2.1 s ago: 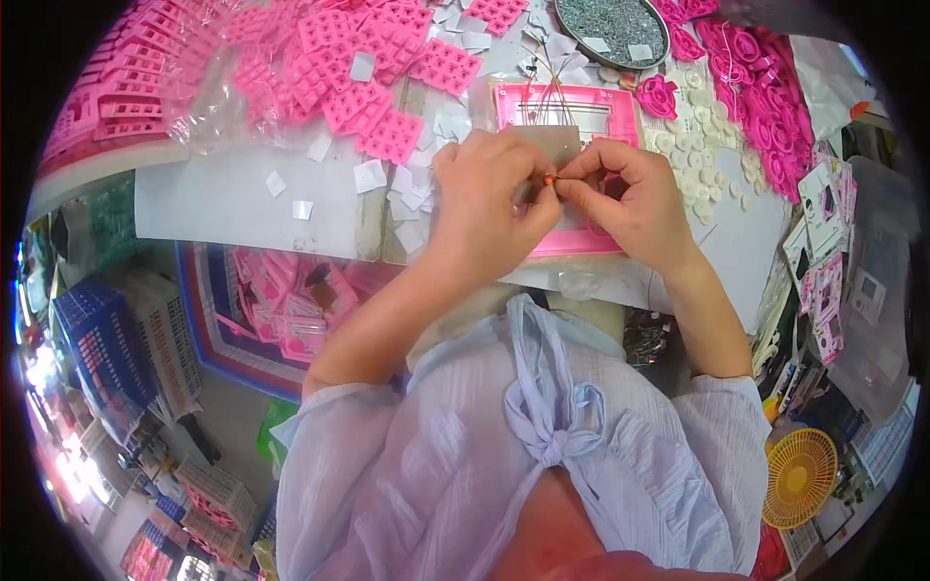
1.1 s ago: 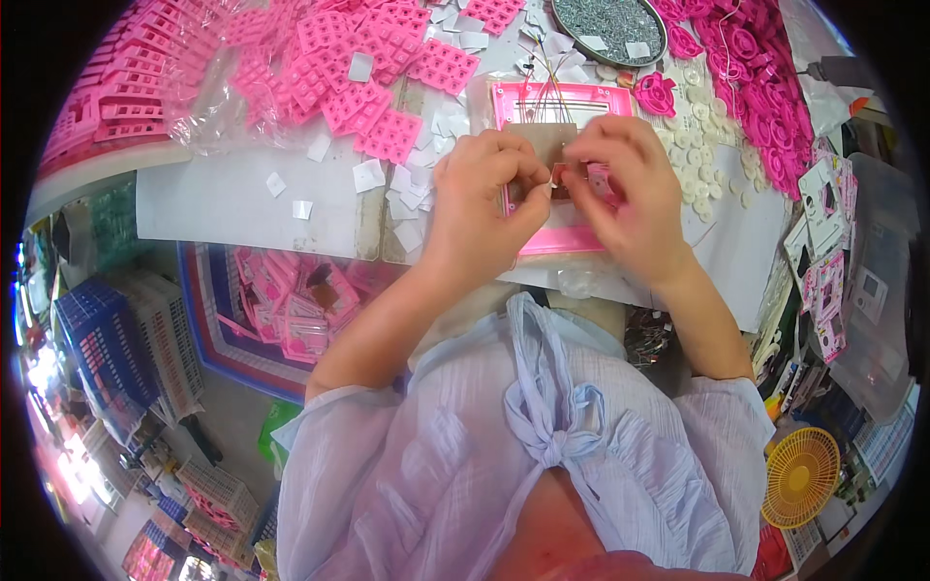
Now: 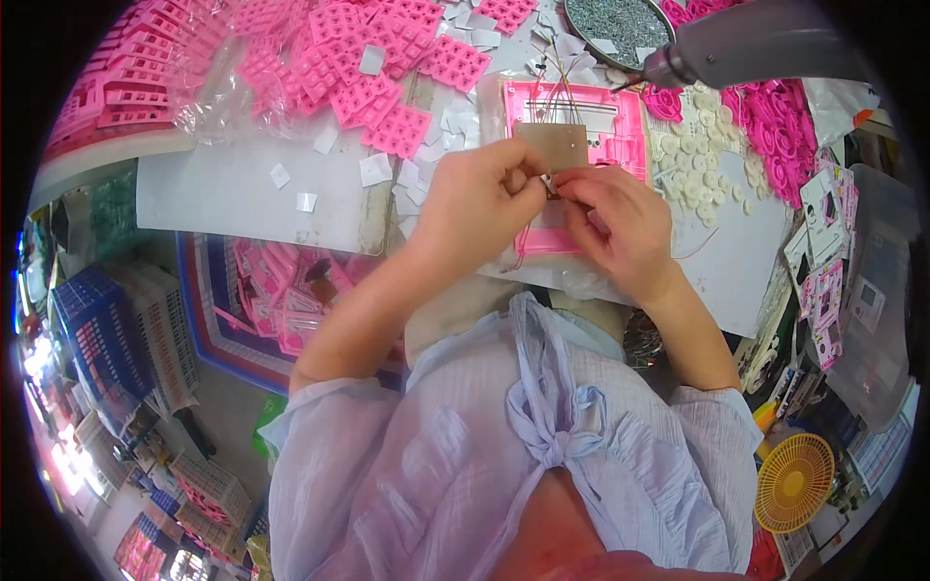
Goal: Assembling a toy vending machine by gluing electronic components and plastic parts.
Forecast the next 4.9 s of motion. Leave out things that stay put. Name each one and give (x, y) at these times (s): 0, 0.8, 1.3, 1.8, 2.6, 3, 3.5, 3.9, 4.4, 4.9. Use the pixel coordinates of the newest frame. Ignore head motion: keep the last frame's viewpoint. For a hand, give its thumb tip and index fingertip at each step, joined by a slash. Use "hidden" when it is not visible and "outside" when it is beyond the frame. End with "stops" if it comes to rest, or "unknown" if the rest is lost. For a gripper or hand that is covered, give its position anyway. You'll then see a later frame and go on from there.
small wired copper component: (548, 184) (538, 218) (537, 219) hidden hidden hidden hidden hidden (537, 214) (537, 214)
left hand: (537, 189)/(537, 180) (516, 165)/(507, 129) (489, 241)/(479, 242) (553, 200)/(556, 185) (598, 250)/(610, 237) (592, 252)/(603, 239) (593, 262)/(613, 249) (578, 276)/(610, 254) (558, 97)/(544, 78) (563, 91)/(557, 80)
right hand: (567, 202)/(570, 190) (573, 244)/(558, 224) (559, 250)/(547, 212) (571, 263)/(555, 223) (627, 255)/(635, 243) (621, 255)/(623, 237) (625, 256)/(621, 232) (656, 291)/(630, 244) (564, 104)/(588, 99) (568, 159)/(561, 152)

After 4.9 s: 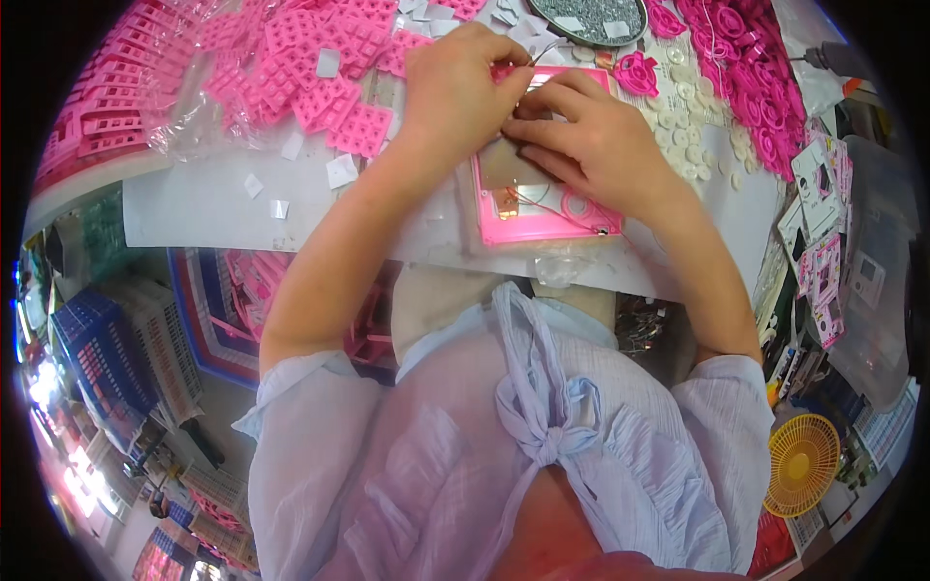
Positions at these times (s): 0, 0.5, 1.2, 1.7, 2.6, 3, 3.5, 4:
left hand: (524, 73)/(517, 63) (537, 86)/(531, 76) (541, 103)/(545, 95) (543, 132)/(545, 127) (539, 102)/(535, 93) (528, 103)/(527, 93) (538, 97)/(541, 81) (553, 213)/(562, 201)
right hand: (534, 144)/(526, 136) (560, 97)/(563, 81) (578, 167)/(577, 160) (591, 150)/(595, 140) (585, 146)/(571, 133) (576, 143)/(571, 131) (585, 153)/(563, 118) (611, 233)/(611, 216)

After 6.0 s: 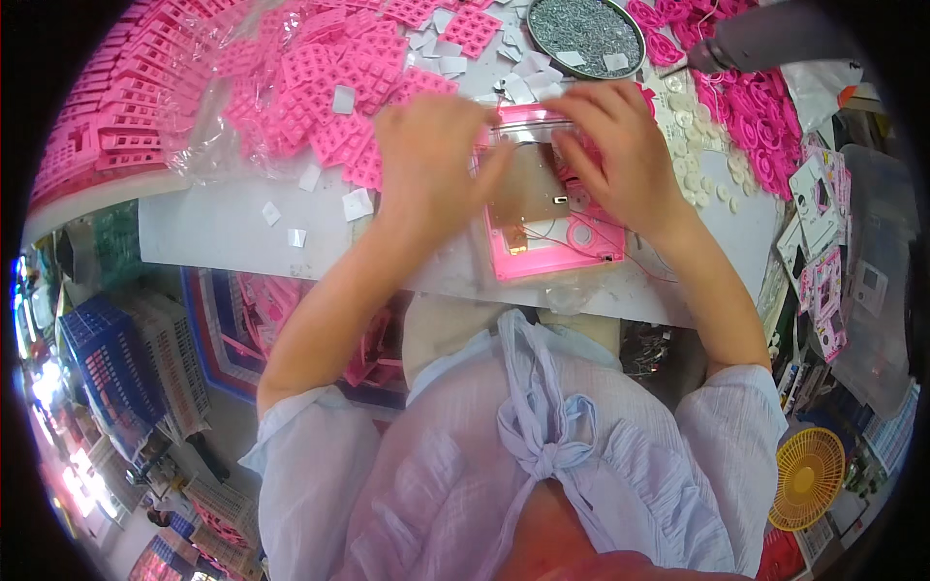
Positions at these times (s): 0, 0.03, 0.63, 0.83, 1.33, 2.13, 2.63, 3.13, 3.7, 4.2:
black plastic roller mechanism: hidden hidden hidden hidden hidden hidden outside (540, 173) (543, 179) (533, 188)
left hand: (514, 166)/(493, 121) (509, 145)/(482, 107) (516, 116)/(508, 115) (517, 129)/(516, 120) (514, 153)/(513, 146) (509, 159)/(511, 147) (484, 145)/(485, 134) (485, 137)/(486, 129) (506, 163)/(507, 152) (505, 176)/(503, 169)
right hand: (558, 144)/(549, 110) (554, 129)/(543, 95) (546, 119)/(539, 92) (551, 133)/(535, 105) outside outside outside (566, 197)/(532, 138) (557, 205)/(540, 145) (560, 203)/(537, 170)

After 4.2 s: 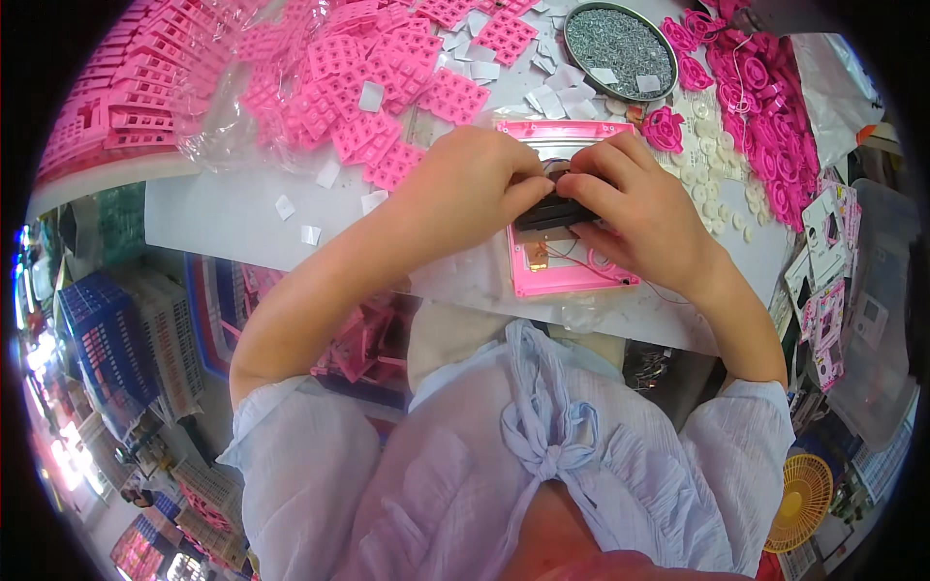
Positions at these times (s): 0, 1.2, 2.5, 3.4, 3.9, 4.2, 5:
black plastic roller mechanism: (558, 203) (567, 198) (588, 192) (556, 199) (577, 185) (581, 150) (568, 140)
gray electric screwdriver: (796, 15) (796, 15) (827, 302) (778, 256) (847, 82) stops
left hand: (533, 191)/(531, 182) (607, 50)/(594, 41) (574, 227)/(580, 216) (547, 238)/(542, 210) (539, 220)/(533, 178) (535, 207)/(514, 140) (547, 175)/(542, 130)

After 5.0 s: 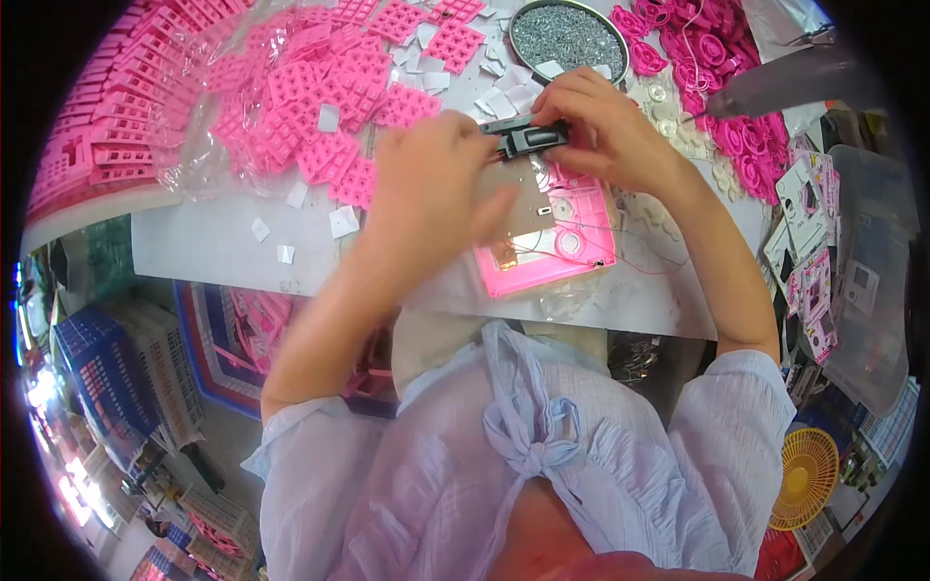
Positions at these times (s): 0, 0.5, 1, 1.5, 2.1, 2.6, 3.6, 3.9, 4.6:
pink panel with circuit board and wires: (538, 211) (538, 211) (538, 211) (538, 211) (538, 211) (347, 279) hidden hidden hidden
black plastic roller mechanism: (520, 138) (518, 136) (518, 136) (518, 136) (537, 138) (282, 223) hidden hidden hidden
gray electric screwdriver: (792, 81) (792, 81) (806, 122) (811, 183) (697, 52) hidden hidden hidden hidden
magenta plastic knob: hidden hidden hidden hidden hidden (707, 48) (550, 201) (560, 205) (555, 211)
left hand: (502, 175)/(493, 132) (587, 35)/(575, 20) (555, 150)/(556, 138) (561, 206)/(553, 193) (527, 161)/(524, 129) (302, 240)/(297, 191) (491, 289)/(536, 228) (435, 116)/(450, 69) unknown
right hand: (559, 151)/(548, 124) (736, 50)/outside (750, 112)/(738, 32) (719, 192)/(719, 111) (561, 66)/(571, 59) (705, 48)/(698, 41) (556, 190)/(561, 183) (561, 198)/(566, 185) (561, 180)/(553, 117)

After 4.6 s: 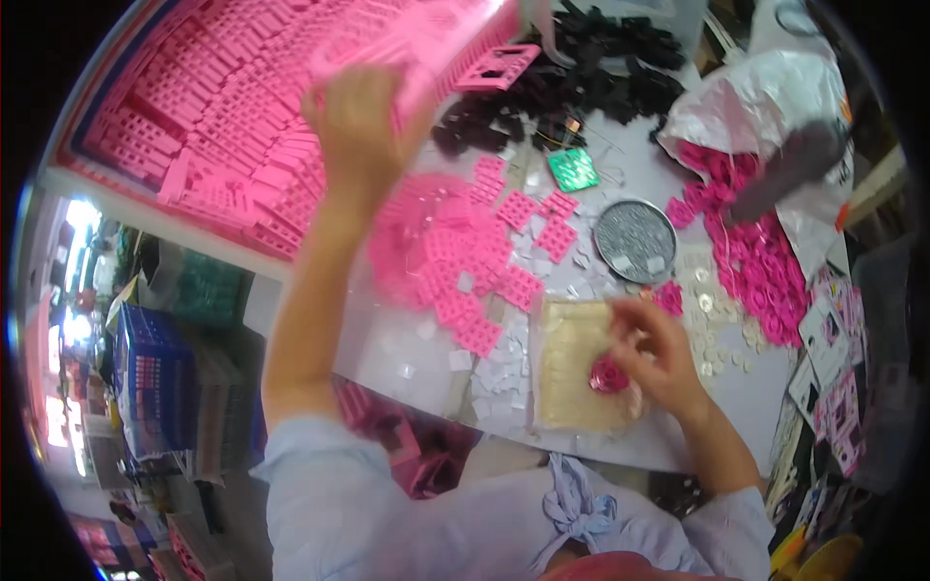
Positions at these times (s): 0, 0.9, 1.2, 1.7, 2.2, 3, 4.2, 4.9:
pink plastic front panel: (414, 58) (533, 338) (539, 344) (579, 352) (563, 342) (541, 340) (570, 284) (580, 364)
printed cartoon face card: hidden (839, 407) (856, 395) (579, 380) (547, 365) (542, 359) (573, 297) (583, 334)
left hand: (421, 103)/(396, 88) (491, 337)/(486, 291) (500, 360)/(490, 316) (547, 392)/(543, 347) (534, 383)/(474, 317) (470, 330)/(452, 300) (536, 359)/(534, 331) (538, 362)/(570, 344)
right hand: (612, 352)/(610, 306) (844, 397)/(861, 372) (864, 383)/(879, 362) (610, 384)/(646, 331) (586, 384)/(595, 336) (591, 408)/(583, 349) (626, 356)/(623, 306) (617, 377)/(614, 334)

